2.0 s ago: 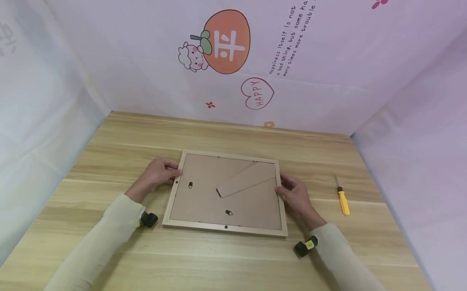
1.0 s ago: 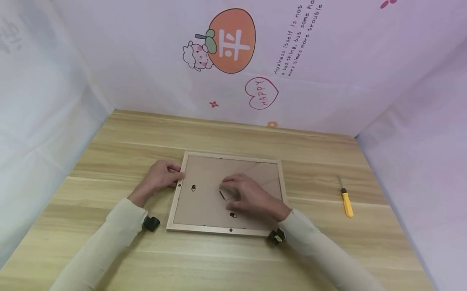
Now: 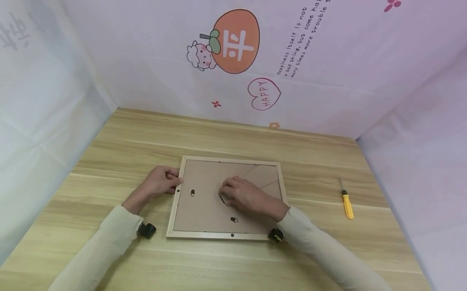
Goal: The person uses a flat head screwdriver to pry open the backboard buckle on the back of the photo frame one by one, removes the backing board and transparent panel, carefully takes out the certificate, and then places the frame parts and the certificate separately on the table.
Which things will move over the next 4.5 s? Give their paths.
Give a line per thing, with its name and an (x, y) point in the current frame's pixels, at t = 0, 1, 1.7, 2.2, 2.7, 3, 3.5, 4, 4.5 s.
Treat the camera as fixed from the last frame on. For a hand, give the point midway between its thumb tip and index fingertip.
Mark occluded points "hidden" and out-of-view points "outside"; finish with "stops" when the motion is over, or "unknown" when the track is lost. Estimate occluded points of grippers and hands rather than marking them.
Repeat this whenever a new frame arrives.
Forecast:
right hand: (227, 198) (227, 196) (222, 200) (266, 171) (279, 179) (280, 178) (284, 174) (278, 180) (285, 186)

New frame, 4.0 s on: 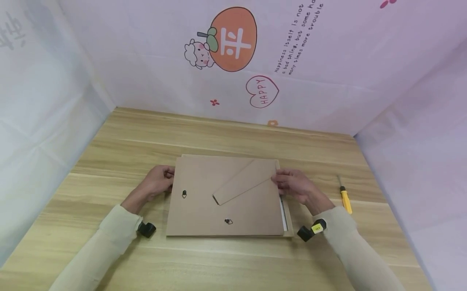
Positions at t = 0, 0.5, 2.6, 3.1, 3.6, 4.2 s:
brown backing board: (225, 196) (230, 202) hidden (316, 179) (314, 183) (314, 185)
right hand: (277, 177) (284, 183) unknown

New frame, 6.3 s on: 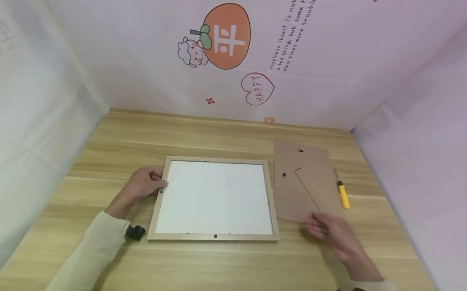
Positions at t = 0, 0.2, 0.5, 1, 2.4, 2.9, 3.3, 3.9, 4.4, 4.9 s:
pink-bordered paper certificate: (215, 197) (215, 197) (215, 197) (215, 197) (216, 196) (214, 194) (216, 186) (216, 176) (227, 156) (224, 122)
right hand: (315, 213) (299, 205) (272, 201) (241, 209) (242, 220) (252, 218) (257, 208) (271, 184) (277, 144) (266, 112)

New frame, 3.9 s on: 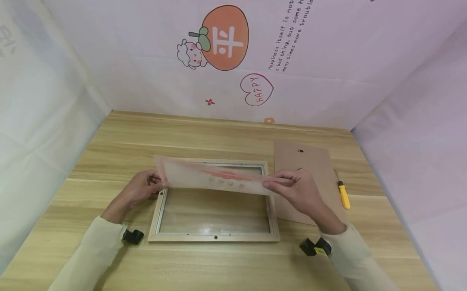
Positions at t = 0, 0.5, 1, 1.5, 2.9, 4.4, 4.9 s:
pink-bordered paper certificate: (215, 176) (225, 156) (223, 123) (224, 123) (217, 137) (220, 147) (221, 147)
left hand: (170, 183) (169, 185) (168, 187) (169, 187) (168, 189) (168, 195) (168, 195)
right hand: (270, 184) (276, 144) (265, 113) (256, 108) (254, 113) (263, 138) (264, 140)

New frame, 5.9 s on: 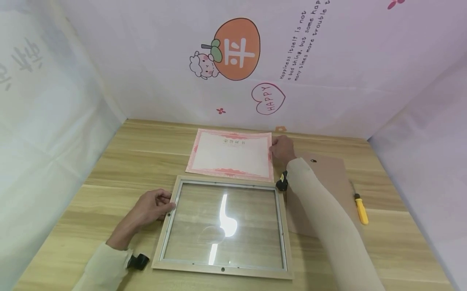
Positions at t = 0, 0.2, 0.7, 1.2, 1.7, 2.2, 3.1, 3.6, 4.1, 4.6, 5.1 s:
left hand: (179, 203) (179, 202) (179, 202) (179, 203) (179, 203) (179, 202) (179, 202) (179, 202) (179, 200) (206, 208) (228, 239)
right hand: (276, 148) (276, 148) (275, 148) (278, 150) (279, 161) (279, 171) (280, 181) stops

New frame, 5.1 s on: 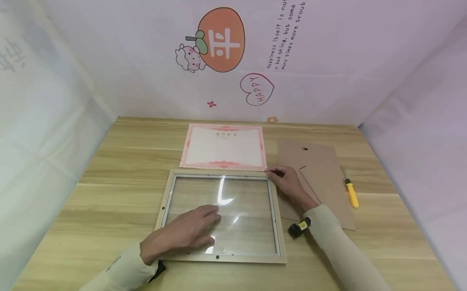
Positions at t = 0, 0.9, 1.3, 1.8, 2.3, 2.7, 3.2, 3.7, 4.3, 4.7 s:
left hand: (221, 230) (220, 242) (213, 240) (210, 225) (208, 218) (210, 235) (217, 248) (218, 259) (218, 259) (213, 251)

